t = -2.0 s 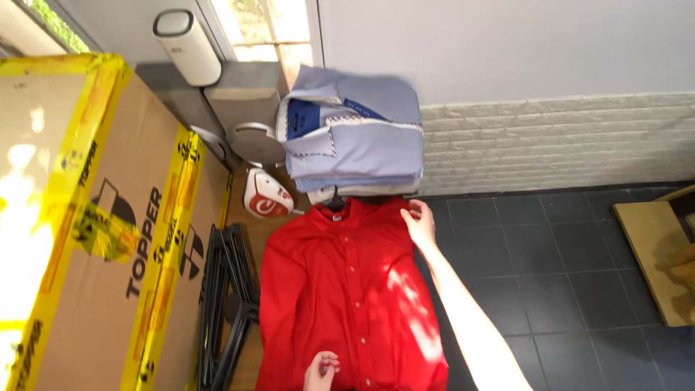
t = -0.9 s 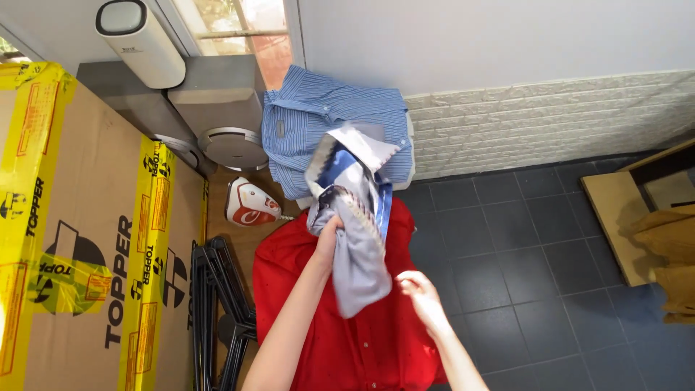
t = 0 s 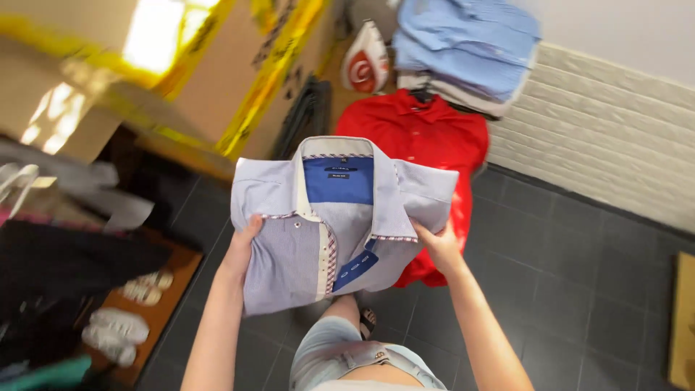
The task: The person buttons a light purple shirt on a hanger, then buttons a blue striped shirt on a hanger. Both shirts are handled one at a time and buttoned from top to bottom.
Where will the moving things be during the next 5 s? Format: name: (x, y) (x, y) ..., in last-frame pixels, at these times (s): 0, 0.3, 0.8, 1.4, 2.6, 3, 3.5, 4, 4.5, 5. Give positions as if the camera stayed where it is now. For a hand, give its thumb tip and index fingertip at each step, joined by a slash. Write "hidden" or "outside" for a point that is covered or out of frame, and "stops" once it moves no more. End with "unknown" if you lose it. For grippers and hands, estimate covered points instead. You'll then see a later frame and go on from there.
light purple shirt: (335, 223) (257, 258) (165, 306) (202, 298) (404, 167) (389, 180) (391, 176) (391, 176) (391, 176) (391, 204)
black plastic hanger: hidden hidden hidden hidden hidden hidden (300, 132) (367, 153) (472, 148) (486, 159)
left hand: (268, 213)/(263, 198) (185, 277)/(161, 251) (60, 339)/(44, 351) (116, 296)/(119, 308) (377, 115)/(375, 98) (351, 193)/(356, 183) (311, 222)/(317, 216) (319, 153)/(324, 152) (417, 177)/(428, 164) (389, 154)/(384, 145)
right hand: (409, 227)/(424, 203) (333, 252)/(347, 193) (249, 243)/(256, 237) (289, 271)/(300, 255) (489, 117)/(490, 115) (392, 136)/(388, 130) (331, 131)/(337, 138) (403, 128)/(406, 125) (460, 132)/(442, 137) (492, 146)/(473, 174)

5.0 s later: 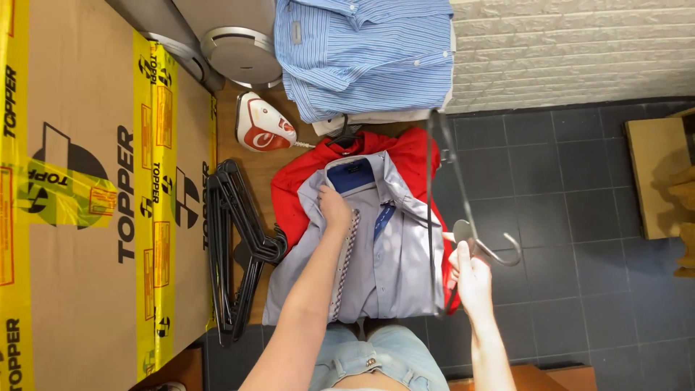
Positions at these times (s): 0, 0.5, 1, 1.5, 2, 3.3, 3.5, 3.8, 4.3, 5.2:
light purple shirt: (364, 244) (355, 255) (348, 281) (346, 265) (342, 259) (358, 239) stops
black plastic hanger: (454, 223) (428, 224) (393, 221) (372, 210) (338, 214) (352, 143) stops
left hand: (338, 198)/(327, 192) (340, 202)/(343, 194) (350, 238)/(348, 223) (336, 221)/(330, 205) (304, 218)/(302, 208) (332, 167)/(330, 152) (348, 201)/(350, 188) (358, 189)/(354, 188) (363, 178)/(359, 183) (367, 185)/(363, 189)
right hand: (461, 230)/(454, 275) (427, 226)/(433, 218) (401, 222)/(397, 219) (395, 238)/(403, 230) (428, 191)/(429, 191) (380, 201)/(372, 189) (371, 193)/(367, 189) stops

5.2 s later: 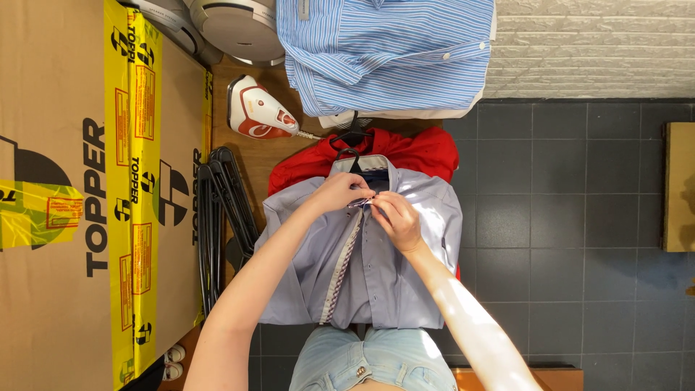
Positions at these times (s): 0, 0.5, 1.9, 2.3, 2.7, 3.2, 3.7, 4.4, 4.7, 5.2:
left hand: (373, 196)/(369, 198) (374, 196)/(369, 199) (368, 200)/(366, 201) (369, 201)/(367, 205) (370, 199)/(368, 203) (373, 199)/(368, 206) (372, 203)/(369, 208) (374, 213)/(370, 214) (372, 210)/(372, 209) (373, 212)/(372, 209)
right hand: (373, 205)/(373, 201) (372, 201)/(374, 197) (374, 202)/(374, 196) (373, 209)/(372, 204) (371, 208)/(371, 202) (370, 208)/(371, 203) (371, 216)/(369, 212) (372, 221)/(373, 219) (373, 218)/(369, 216) (376, 223)/(373, 222)

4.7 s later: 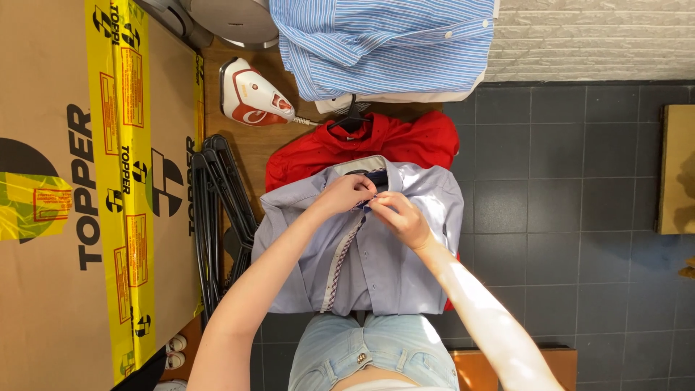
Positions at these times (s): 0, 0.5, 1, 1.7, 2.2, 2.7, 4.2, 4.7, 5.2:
left hand: (373, 198)/(373, 196) (374, 200)/(373, 196) (375, 202)/(374, 198) (369, 203)/(372, 194) (372, 205)/(374, 193) (368, 204)/(371, 192) (369, 192)/(373, 186) (370, 188)/(371, 177) (374, 195)/(369, 178)
right hand: (375, 205)/(371, 204) (377, 211)/(374, 210) (376, 203)/(378, 201) (377, 197)/(375, 193) (375, 207)/(379, 196) (379, 201)/(377, 196) (377, 191)/(378, 185) stops

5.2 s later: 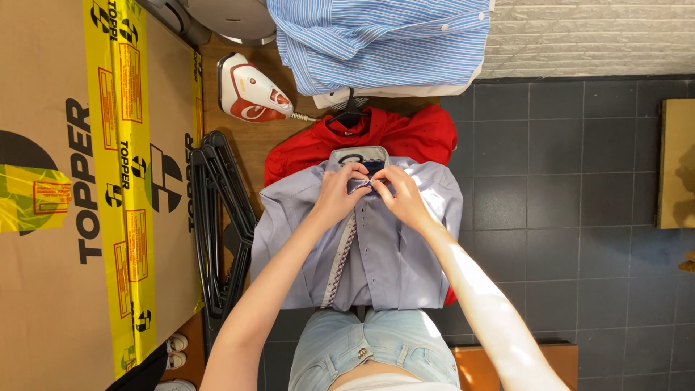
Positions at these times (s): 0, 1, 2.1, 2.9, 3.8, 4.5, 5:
left hand: (371, 190)/(366, 173) (355, 212)/(345, 207) (362, 213)/(359, 210) (361, 210)/(360, 206) (362, 207)/(357, 205) (358, 207)/(355, 204) (361, 215)/(358, 208)
right hand: (372, 182)/(374, 180) (369, 203)/(368, 198) (371, 213)/(369, 209) (364, 213)/(367, 208) (363, 214)/(364, 211) (364, 206)/(366, 205) (362, 225)/(365, 220)

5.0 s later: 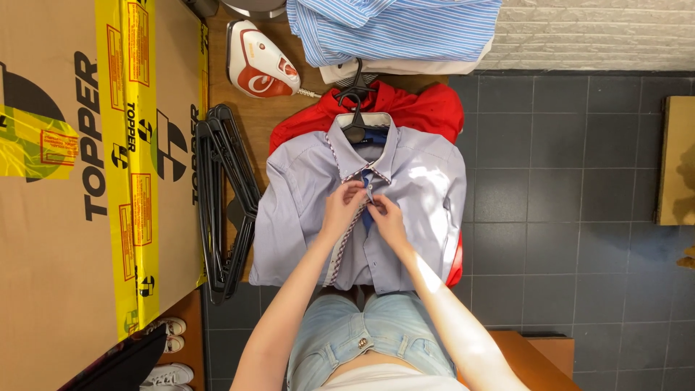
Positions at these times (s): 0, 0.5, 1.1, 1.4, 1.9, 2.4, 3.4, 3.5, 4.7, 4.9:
light purple shirt: (361, 206) (362, 204) (362, 205) (361, 205) (362, 205) (361, 205) (359, 207) (360, 206) (359, 189) (358, 189)
black plastic hanger: (356, 130) (356, 130) (356, 130) (356, 130) (356, 130) (356, 130) (356, 130) (356, 130) (367, 96) (366, 96)
left hand: (366, 191)/(364, 185) (359, 211)/(359, 206) (362, 211)/(360, 210) (361, 210)/(360, 207) (362, 208)/(360, 204) (359, 202)/(356, 203) (346, 225)/(346, 218) (343, 232)/(342, 224) (340, 224)/(342, 213) (349, 216)/(349, 204)
right hand: (367, 204)/(369, 199) (373, 209)/(378, 207) (365, 214)/(370, 209) (364, 212)/(367, 210) (361, 209)/(366, 205) (359, 209)/(363, 206) (390, 160)/(402, 137) (394, 156)/(406, 123) (408, 114)/(414, 97) (372, 189)/(374, 182)

